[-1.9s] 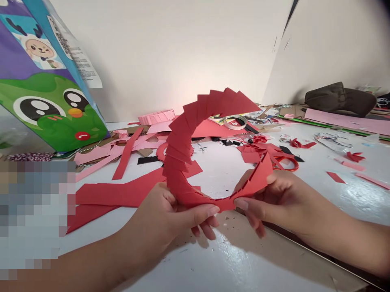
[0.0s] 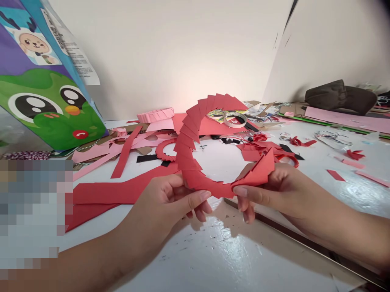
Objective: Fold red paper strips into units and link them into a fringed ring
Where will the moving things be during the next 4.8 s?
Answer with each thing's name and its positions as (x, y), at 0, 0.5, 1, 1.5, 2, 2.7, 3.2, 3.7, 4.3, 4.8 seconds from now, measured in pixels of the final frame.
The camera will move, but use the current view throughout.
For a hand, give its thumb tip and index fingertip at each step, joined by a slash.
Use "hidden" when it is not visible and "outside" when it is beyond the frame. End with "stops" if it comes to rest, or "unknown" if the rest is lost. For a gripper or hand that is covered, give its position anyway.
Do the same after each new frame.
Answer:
large open red fringed paper ring: (186, 152) (185, 152) (173, 158) (176, 156) (171, 156) (175, 156) (175, 157) (193, 182) (210, 171) (217, 159)
left hand: (214, 190)/(209, 202) (215, 190)/(212, 205) (218, 194)/(213, 213) (218, 200)/(215, 219) (212, 194)/(207, 212) (213, 201)/(207, 226) (216, 197)/(208, 221) (222, 232)/(205, 234) (213, 189)/(195, 206) (187, 164)/(188, 180)
right hand: (230, 197)/(239, 207) (227, 196)/(241, 215) (229, 194)/(234, 207) (229, 205)/(236, 211) (240, 176)/(244, 191) (233, 179)/(245, 204) (247, 152)/(241, 169) (272, 116)/(252, 120) (248, 153)/(247, 161) (244, 170)/(224, 151)

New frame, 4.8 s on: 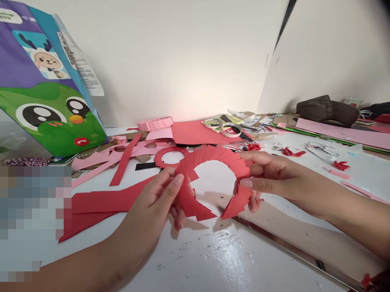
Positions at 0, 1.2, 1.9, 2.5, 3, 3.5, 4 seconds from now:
large open red fringed paper ring: (213, 170) (214, 166) (215, 166) (215, 164) (217, 165) (218, 164) (218, 183)
left hand: (185, 174)/(186, 189) (199, 185)/(193, 193) (207, 195)/(205, 200) (191, 180)/(194, 199) (192, 180)/(196, 194) (195, 185)/(191, 199) (194, 175)/(194, 180)
right hand: (237, 182)/(220, 162) (232, 176)/(225, 175) (234, 173)/(225, 175) (238, 161)/(226, 174) (237, 163)/(224, 171) (239, 158)/(233, 171) (242, 165)/(235, 192)

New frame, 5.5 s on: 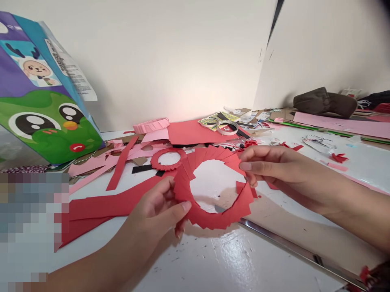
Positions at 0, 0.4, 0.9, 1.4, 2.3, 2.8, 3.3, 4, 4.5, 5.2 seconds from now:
large open red fringed paper ring: (213, 188) (227, 234) (220, 255) (219, 259) (192, 210) (204, 203) (208, 189) (200, 174) stops
red paper strip: (107, 206) (107, 206) (107, 206) (107, 206) (107, 206) (107, 206) (107, 206) (107, 206) (107, 206) (126, 213)
left hand: (197, 198)/(195, 190) (212, 203)/(214, 233) (209, 200)/(202, 231) (211, 212)/(202, 232) (168, 168)/(176, 198) (177, 178)/(177, 195) (179, 174)/(179, 169) (189, 203)/(198, 189) (203, 242)/(199, 210) (163, 228)/(188, 204)
right hand: (235, 165)/(241, 172) (231, 184)/(237, 188) (217, 208)/(210, 196) (215, 212)/(215, 210) (221, 169)/(227, 186) (223, 173)/(227, 177) (223, 165)/(228, 167) (232, 160)/(228, 155) (222, 217)/(201, 193) (224, 210)/(205, 189)

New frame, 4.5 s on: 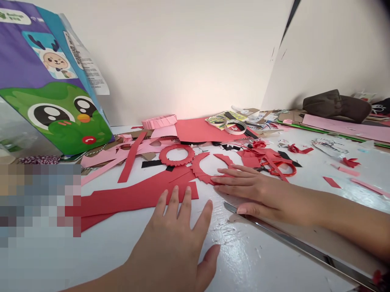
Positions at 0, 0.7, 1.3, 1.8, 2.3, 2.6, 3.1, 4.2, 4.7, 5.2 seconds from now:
red paper strip: (140, 196) (146, 202) (149, 200) (215, 181) (227, 172) (216, 176) (232, 156) (223, 166) (244, 223) (237, 219)
red paper strip: hidden hidden hidden hidden (220, 196) (202, 237) (210, 227) (220, 216) (206, 190) (221, 195)
left hand: (213, 235)/(208, 205) (176, 219)/(198, 198) (192, 208)/(208, 203) (180, 199)/(203, 186) (194, 201)/(206, 183) (215, 249)/(229, 247) (217, 232)/(202, 227) (205, 213)/(212, 224) (193, 184)/(209, 184) (233, 234)/(250, 230)
right hand: (232, 213)/(211, 189) (235, 206)/(215, 185) (244, 220)/(216, 203) (275, 170)/(259, 172) (260, 165)/(252, 169) (260, 152)/(258, 156) (256, 163)/(259, 168) (254, 170)/(235, 170) (287, 174)/(260, 170) (264, 206)/(231, 211)

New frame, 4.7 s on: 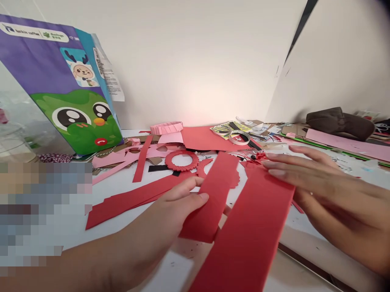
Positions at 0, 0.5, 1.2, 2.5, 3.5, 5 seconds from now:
red paper strip: (250, 231) (243, 228) (216, 198) (216, 206) (219, 208) (225, 216)
red paper strip: (212, 197) (227, 203) hidden hidden hidden hidden
metal utility knife: (299, 260) (299, 260) (299, 260) (299, 260) (267, 261) (273, 265)
left hand: (200, 191)/(215, 192) (238, 242)/(254, 239) (195, 210)/(202, 216) (175, 221)/(185, 232) (192, 224)/(196, 242) (209, 226)/(216, 235)
right hand: (291, 188)/(265, 182) (269, 217)/(237, 219) (251, 177)/(251, 186) (250, 198)/(243, 207) (259, 255)/(270, 260) (249, 226)/(249, 239)

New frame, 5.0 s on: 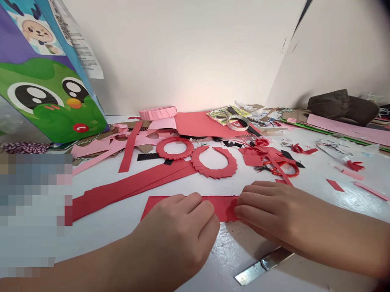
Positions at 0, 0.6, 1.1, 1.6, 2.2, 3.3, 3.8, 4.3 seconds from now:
red paper strip: (219, 208) (221, 208) (220, 207) (220, 206) (216, 210) (212, 203) stops
left hand: (201, 219)/(208, 228) (200, 208)/(203, 227) (209, 209)/(201, 221) (209, 204)/(202, 216) (205, 209)/(189, 226) (204, 203)/(185, 215) (196, 204)/(191, 207) (186, 212)/(209, 219)
right hand: (245, 217)/(244, 230) (247, 205)/(246, 225) (239, 203)/(240, 218) (240, 205)/(246, 217) (239, 204)/(244, 218) (242, 197)/(245, 210) (241, 199)/(242, 208) (249, 217)/(218, 221)

